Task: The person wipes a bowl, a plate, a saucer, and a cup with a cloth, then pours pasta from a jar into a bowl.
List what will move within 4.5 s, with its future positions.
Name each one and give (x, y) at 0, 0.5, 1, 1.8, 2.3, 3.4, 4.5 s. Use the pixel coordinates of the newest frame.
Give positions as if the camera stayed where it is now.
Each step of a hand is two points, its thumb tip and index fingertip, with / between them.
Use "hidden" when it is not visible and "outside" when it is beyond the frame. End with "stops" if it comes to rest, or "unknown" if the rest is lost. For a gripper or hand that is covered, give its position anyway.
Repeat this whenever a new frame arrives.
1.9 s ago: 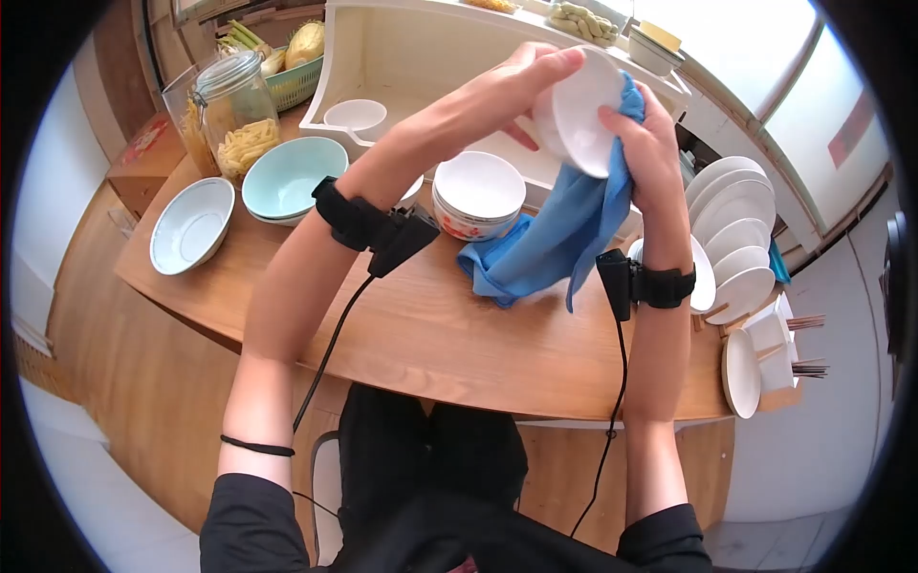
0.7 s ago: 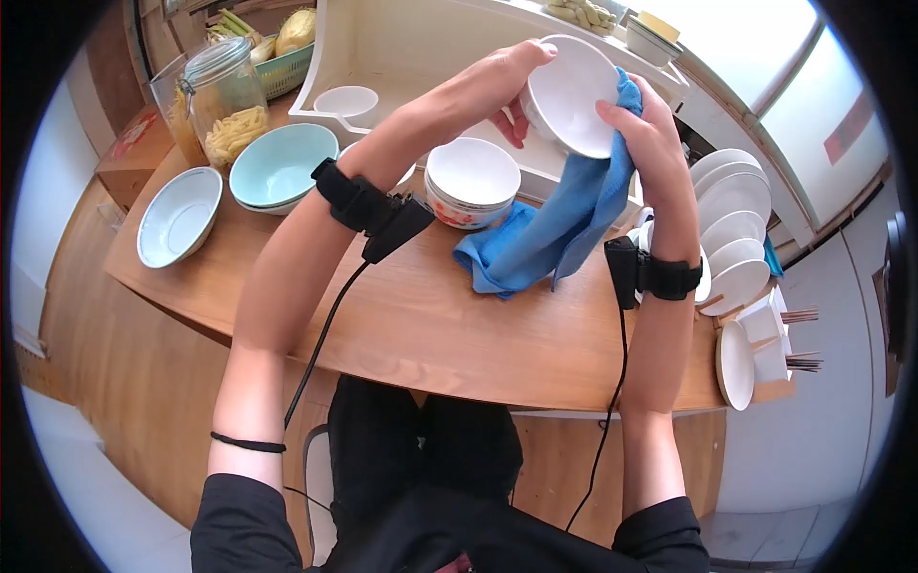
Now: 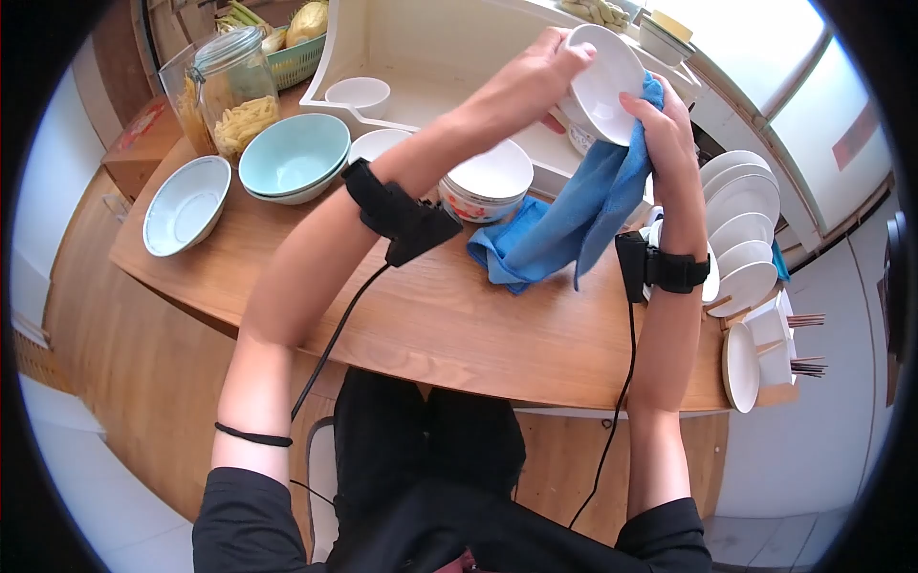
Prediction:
white bowl with faint grey pattern: (602, 86) (576, 107) (576, 94) (578, 79) (574, 105) (582, 93) (564, 114)
blue cloth: (581, 212) (575, 227) (576, 230) (575, 223) (575, 228) (572, 226) (569, 237)
left hand: (593, 48)/(580, 42) (569, 38)/(581, 90) (562, 37)/(565, 58) (556, 31)/(564, 55) (581, 48)/(574, 80) (582, 79)/(560, 90) (533, 100)/(531, 104)
right hand: (628, 94)/(626, 77) (610, 114)/(600, 86) (611, 104)/(605, 76) (614, 99)/(609, 78) (610, 115)/(599, 88) (615, 110)/(613, 80) (602, 123)/(593, 90)

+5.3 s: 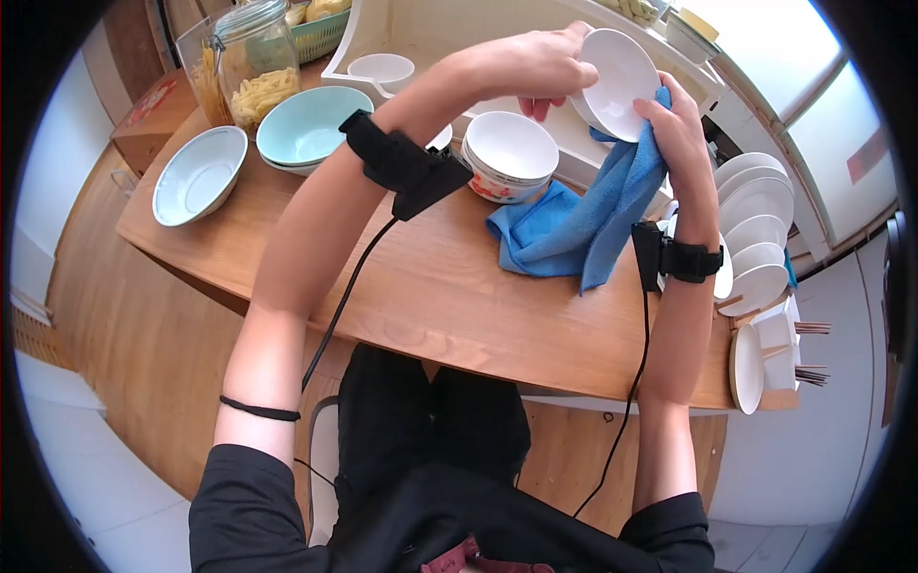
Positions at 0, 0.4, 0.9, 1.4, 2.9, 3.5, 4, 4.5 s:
white bowl with faint grey pattern: (615, 86) (569, 135) (597, 89) (583, 104) (531, 134) (517, 140) stops
blue cloth: (591, 215) (583, 233) (589, 218) (590, 224) (650, 208) (653, 208) (668, 211) (667, 213)
left hand: (597, 73)/(580, 49) (531, 91)/(559, 79) (556, 71)/(562, 45) (571, 61)/(562, 44) (497, 105)/(496, 105) (499, 112)/(480, 109) (479, 106)/(473, 110) (478, 105)/(480, 113)
right hand: (638, 102)/(635, 77) (599, 129)/(586, 103) (623, 103)/(618, 81) (617, 107)/(610, 85) (711, 95)/(703, 69) (715, 98)/(707, 70) (732, 107)/(725, 80) (725, 104)/(717, 78)

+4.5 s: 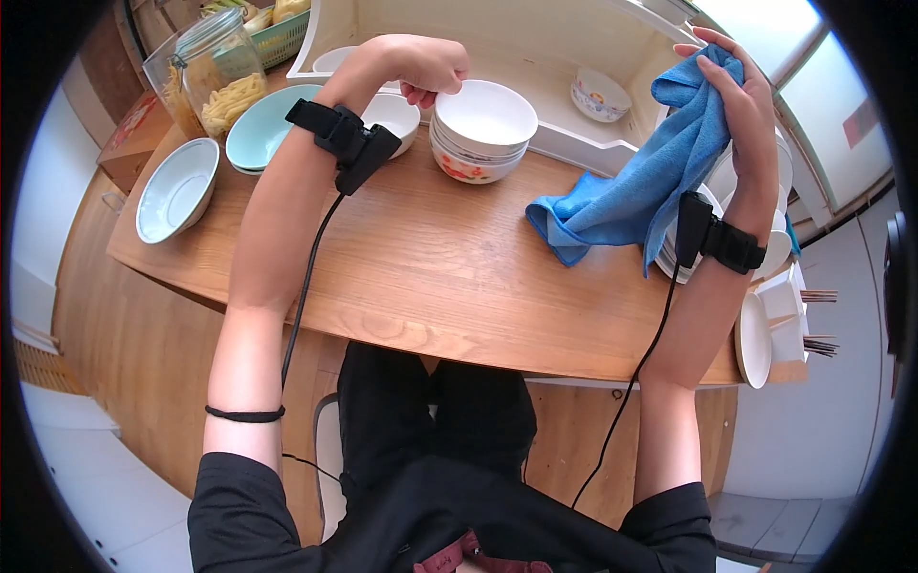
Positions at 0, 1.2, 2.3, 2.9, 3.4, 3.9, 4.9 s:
white bowl with faint grey pattern: (485, 117) (555, 28) (549, 21) (550, 30) (541, 26) (530, 25) (533, 24)
blue cloth: (651, 179) (623, 157) (595, 168) stops
left hand: (441, 86)/(446, 94) (530, 10)/(540, 16) (527, 26)/(522, 69) (544, 45)/(556, 100) (555, 20)/(594, 96) (551, 16)/(593, 98) (549, 19)/(587, 101)
right hand: (704, 57)/(693, 31) (669, 35)/(663, 1) (607, 33)/outside (618, 14)/outside outside outside outside

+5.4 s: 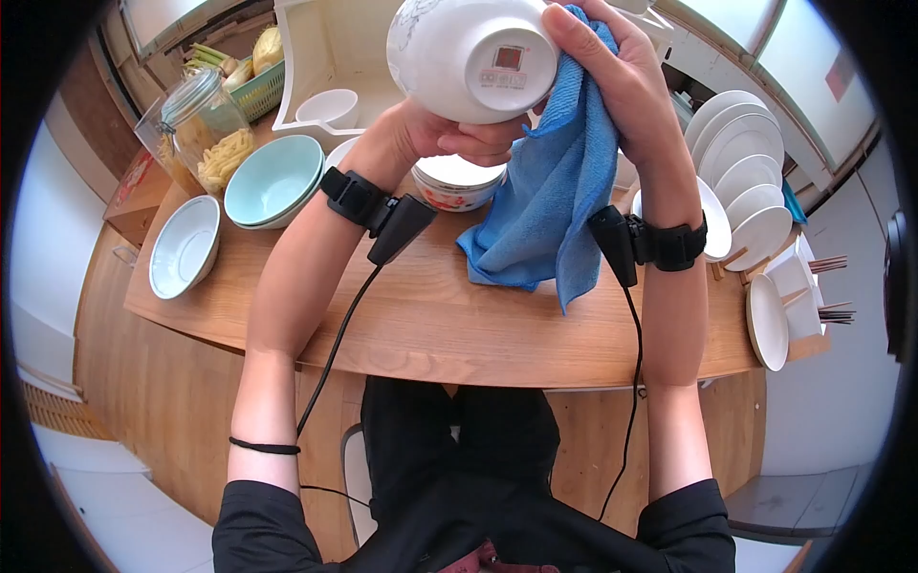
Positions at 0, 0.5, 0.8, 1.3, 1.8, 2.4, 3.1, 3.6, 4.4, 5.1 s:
white bowl with faint grey pattern: (473, 56) (514, 28) (524, 32) (497, 38) (510, 22) (526, 17) (529, 33) (525, 34) (484, 93) (459, 143)
blue cloth: (556, 196) (573, 190) (573, 189) (563, 190) (563, 200) (567, 201) (569, 202) (568, 202) (624, 175) (654, 181)
left hand: (483, 47)/(532, 123) (475, 14)/(492, 15) (468, 5)/(485, 11) (460, 26)/(464, 34) (469, 1)/(466, 6) outside outside/(501, 31) outside/(486, 29) (449, 70)/(445, 92) (441, 114)/(428, 127)
right hand: (549, 12)/outside (594, 3)/(563, 12) (604, 14)/(577, 19) (570, 19)/(550, 7) (515, 80)/outside (527, 86)/outside (571, 39)/(544, 39) (547, 69)/(549, 22) (683, 28)/(684, 10) (720, 43)/(714, 34)

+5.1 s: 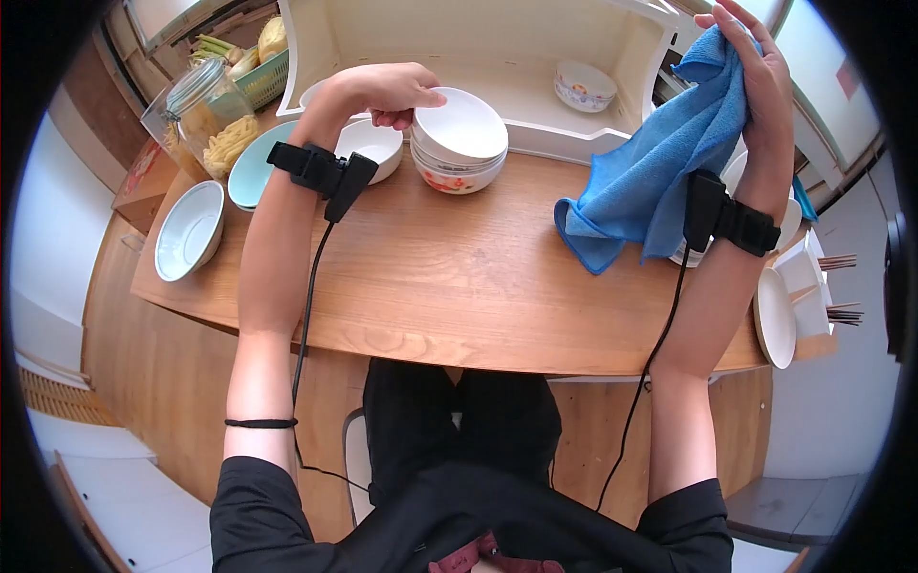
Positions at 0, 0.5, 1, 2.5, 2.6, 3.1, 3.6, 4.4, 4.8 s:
blue cloth: (658, 165) (653, 163) (665, 160) (668, 167) (666, 167) (610, 128) (564, 131) (543, 156) (557, 164)
bowl with yellow flowers and red characters: (585, 82) (585, 82) (585, 82) (598, 83) (600, 67) (597, 3) outside (553, 39) (577, 39)
left hand: (441, 96)/(428, 110) (436, 116)/(411, 126) (442, 83)/(417, 89) (588, 71)/(579, 65) (586, 64)/(574, 56) (538, 29)/(547, 14) (496, 24)/(506, 14) (526, 26)/(506, 40) (544, 45)/(524, 10)
right hand: (722, 23)/(717, 17) (710, 6)/(708, 0) (728, 15)/(726, 11) (712, 50)/(716, 48) (719, 49)/(718, 50) (695, 20)/(667, 17) (710, 14)/outside outside/(585, 14) outside/(633, 25)

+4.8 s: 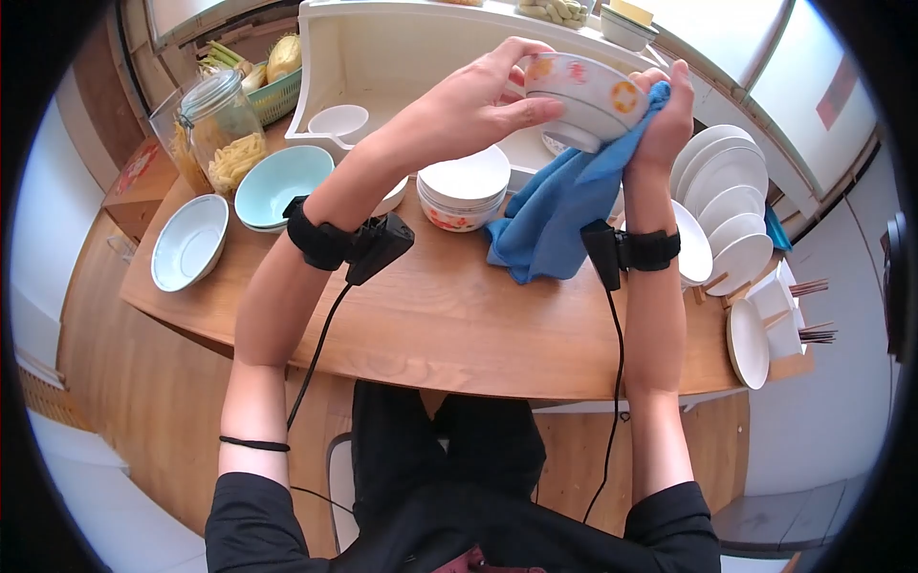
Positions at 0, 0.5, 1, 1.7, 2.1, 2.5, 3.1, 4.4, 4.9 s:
blue cloth: (556, 211) (547, 221) (540, 223) (544, 223) (543, 226) (541, 225) (542, 219) (558, 202) (541, 219)
bowl with yellow flowers and red characters: (584, 100) (569, 90) (546, 107) (537, 101) (534, 102) (530, 103) (561, 116) (573, 103) (559, 114)
left hand: (559, 109)/(541, 70) (554, 127)/(549, 77) (543, 140)/(530, 98) (508, 45)/(534, 65) (497, 39)/(525, 64) (506, 47)/(531, 71) (563, 121)/(554, 103) (575, 144)/(546, 45) (541, 117)/(551, 54)
right hand: (686, 65)/(632, 90) (658, 64)/(616, 71) (641, 52)/(584, 79) (641, 49)/(578, 56) (630, 52)/(569, 56) (606, 48)/(566, 64) (627, 57)/(598, 90) (693, 80)/(625, 96) (699, 78)/(634, 112)

